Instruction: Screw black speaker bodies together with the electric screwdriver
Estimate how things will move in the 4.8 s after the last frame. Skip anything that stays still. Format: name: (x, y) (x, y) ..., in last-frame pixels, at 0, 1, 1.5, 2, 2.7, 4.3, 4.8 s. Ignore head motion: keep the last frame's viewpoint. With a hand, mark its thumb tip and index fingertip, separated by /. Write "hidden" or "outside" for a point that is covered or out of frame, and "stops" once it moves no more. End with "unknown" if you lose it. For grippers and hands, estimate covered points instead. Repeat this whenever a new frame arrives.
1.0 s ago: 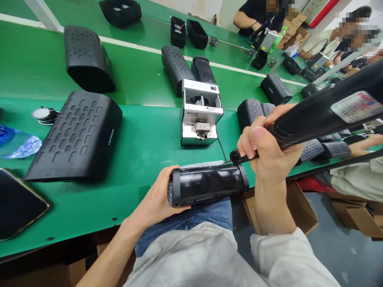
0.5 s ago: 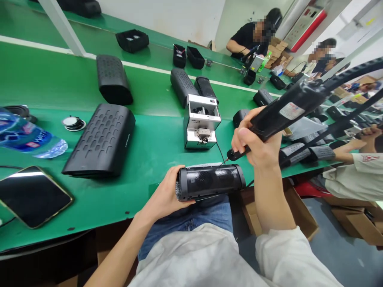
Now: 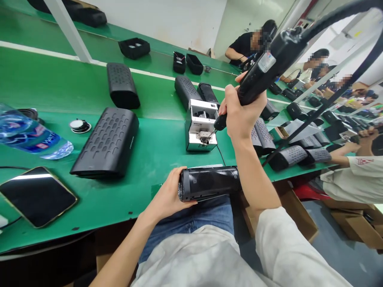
black corded electric screwdriver: (256, 80) (333, 108) (285, 125) (291, 130) (260, 72) (255, 80) (245, 112)
right hand: (228, 76)/(235, 83) (289, 111)/(306, 106) (271, 126)/(266, 127) (271, 128)/(274, 126) (237, 73)/(240, 78) (231, 82)/(236, 87) unknown

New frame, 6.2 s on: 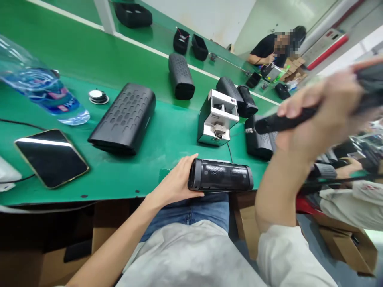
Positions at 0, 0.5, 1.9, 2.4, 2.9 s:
black corded electric screwdriver: (329, 104) (310, 67) (285, 105) (311, 100) (349, 92)
right hand: (339, 74)/(362, 66) (271, 66)/(280, 74) (277, 88)/(290, 89) unknown

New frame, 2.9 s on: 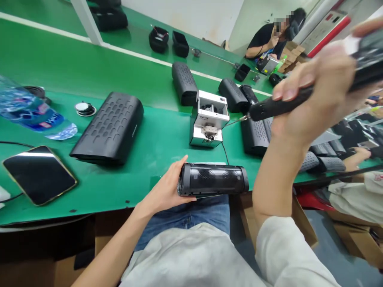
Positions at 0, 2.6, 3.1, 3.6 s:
black corded electric screwdriver: (329, 84) (270, 190) (269, 69) (239, 113)
right hand: (318, 47)/(337, 38) (267, 191)/(278, 164) (236, 67)/(250, 74) (247, 162)/(246, 141)

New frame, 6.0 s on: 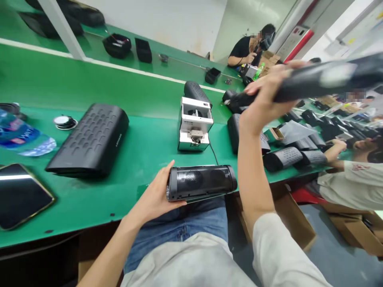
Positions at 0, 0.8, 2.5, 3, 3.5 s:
black corded electric screwdriver: (305, 84) (233, 80) (296, 185) hidden hidden
right hand: (265, 73)/(272, 67) (211, 75)/(222, 85) (263, 178)/(283, 175) unknown

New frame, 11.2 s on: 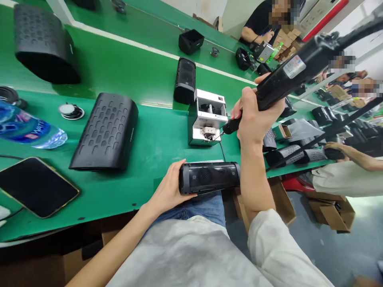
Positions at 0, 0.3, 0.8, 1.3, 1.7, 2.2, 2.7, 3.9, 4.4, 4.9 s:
black corded electric screwdriver: (280, 84) (277, 114) (262, 106) (218, 126) (224, 119) (304, 77) (299, 87) (298, 120) (251, 127) (250, 132)
black speaker body with grille: (210, 177) (210, 178) (208, 178) (204, 179) (206, 179) (211, 177) (211, 178) (211, 178) (200, 180) (201, 181)
left hand: (194, 193)/(187, 161) (196, 194)/(188, 161) (195, 195)/(188, 162) (190, 188)/(185, 165) (193, 189)/(186, 163) (194, 191)/(188, 162) (195, 192)/(188, 162) (195, 193)/(189, 162) (190, 187)/(183, 162) (192, 185)/(183, 161)
right hand: (250, 80)/(258, 85) (256, 99)/(282, 88) (197, 121)/(214, 105) (170, 145)/(194, 139) (185, 142)/(198, 127) (267, 78)/(263, 84) (264, 83)/(263, 86) (266, 110)/(283, 105) (219, 131)/(229, 130) (222, 140)/(231, 140)

